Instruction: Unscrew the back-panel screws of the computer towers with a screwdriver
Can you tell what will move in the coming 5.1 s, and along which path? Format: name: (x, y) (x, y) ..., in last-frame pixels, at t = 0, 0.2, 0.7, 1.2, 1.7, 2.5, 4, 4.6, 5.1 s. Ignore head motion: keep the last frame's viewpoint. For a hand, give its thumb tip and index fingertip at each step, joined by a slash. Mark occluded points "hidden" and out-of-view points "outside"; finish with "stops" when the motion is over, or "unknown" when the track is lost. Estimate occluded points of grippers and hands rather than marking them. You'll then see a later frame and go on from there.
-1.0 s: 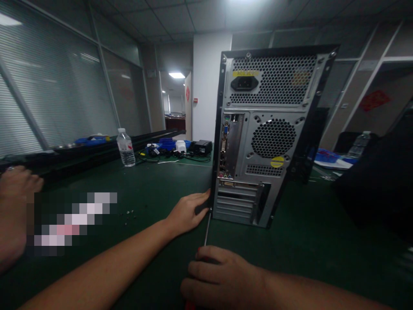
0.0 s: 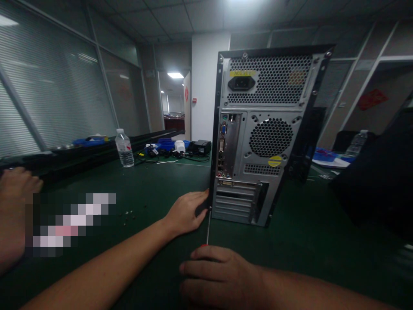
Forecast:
red and black screwdriver: (205, 246) (213, 245) (209, 245) (212, 249) (211, 253) (216, 253) (219, 276) hidden hidden
left hand: (205, 209)/(213, 192) (206, 213)/(209, 201) (214, 216)/(211, 215) (223, 241)/(227, 232) (224, 248)/(230, 234) (223, 249)/(235, 238) (215, 222)/(212, 208) (211, 213)/(207, 210) (208, 209)/(203, 204)
right hand: outside/(183, 290) outside/(186, 292) outside/(194, 291) outside/(197, 306) outside outside/(190, 309) outside unknown

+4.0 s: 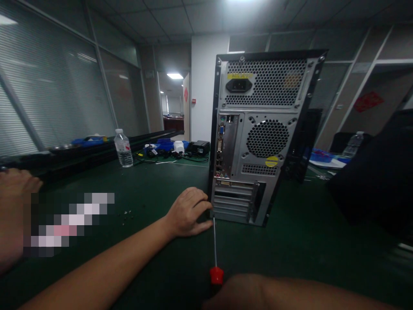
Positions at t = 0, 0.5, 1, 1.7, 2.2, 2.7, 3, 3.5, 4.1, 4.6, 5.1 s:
red and black screwdriver: (217, 274) hidden hidden (221, 272) (221, 272) (220, 266) (221, 255) (222, 261) (222, 261) (221, 263) (218, 267)
left hand: (213, 221)/(210, 207) (209, 212)/(205, 209) (207, 209)/(201, 204) (208, 204)/(205, 208) (209, 211)/(204, 210) (215, 226)/(205, 203) (213, 227)/(203, 210) (154, 196)/(160, 196) (124, 213)/(129, 210) (141, 199)/(138, 203) (193, 207)/(178, 216)

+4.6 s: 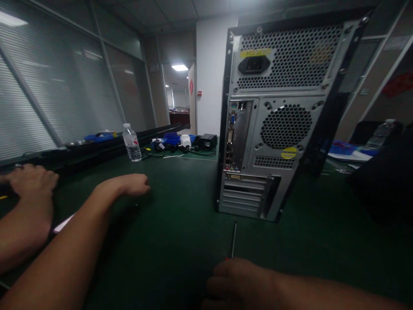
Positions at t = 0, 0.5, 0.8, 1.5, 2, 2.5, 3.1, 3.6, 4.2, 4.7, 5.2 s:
red and black screwdriver: (231, 257) (228, 262) (226, 262) (222, 260) (220, 246) (215, 240) (222, 240) (218, 242) (217, 243) (220, 237) (217, 236)
left hand: (150, 192)/(147, 197) (202, 201)/(187, 210) (213, 202)/(207, 204) (203, 196)/(206, 196) (174, 192)/(172, 188) (172, 193)/(167, 189) (213, 208)/(213, 201) (219, 209)/(214, 210) (217, 213)/(224, 209) (222, 210)/(217, 210) (217, 210)/(223, 208)
right hand: outside outside outside outside outside/(215, 305) outside/(199, 294) outside/(209, 298) outside/(195, 306) outside outside/(208, 308) outside/(186, 308)

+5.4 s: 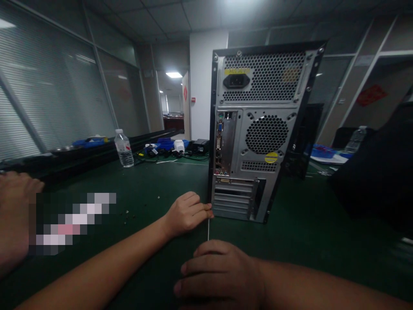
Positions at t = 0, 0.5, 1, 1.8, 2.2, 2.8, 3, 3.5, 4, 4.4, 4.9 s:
red and black screwdriver: (208, 240) (205, 247) (207, 244) (210, 245) (209, 246) (207, 246) (204, 246) (212, 240) (209, 249) (207, 245) (209, 244)
left hand: (211, 214)/(210, 214) (211, 214)/(209, 214) (212, 220)/(214, 215) (210, 223)/(219, 218) (212, 224)/(219, 219) (209, 228)/(218, 223) (208, 227)/(218, 221) (213, 228)/(216, 222) (210, 228)/(218, 224) (210, 228)/(218, 221) (213, 232)/(217, 224)
right hand: outside outside/(179, 309) outside/(195, 304) outside/(190, 306) outside/(202, 302) outside outside/(178, 304) outside/(191, 288) outside/(176, 305) outside/(186, 307) outside/(177, 302)

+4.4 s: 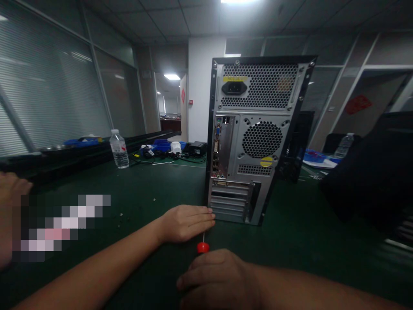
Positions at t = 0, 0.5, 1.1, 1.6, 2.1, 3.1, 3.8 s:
right hand: outside outside/(172, 306) outside/(198, 305) outside outside/(201, 298) outside/(195, 295) outside/(183, 304)

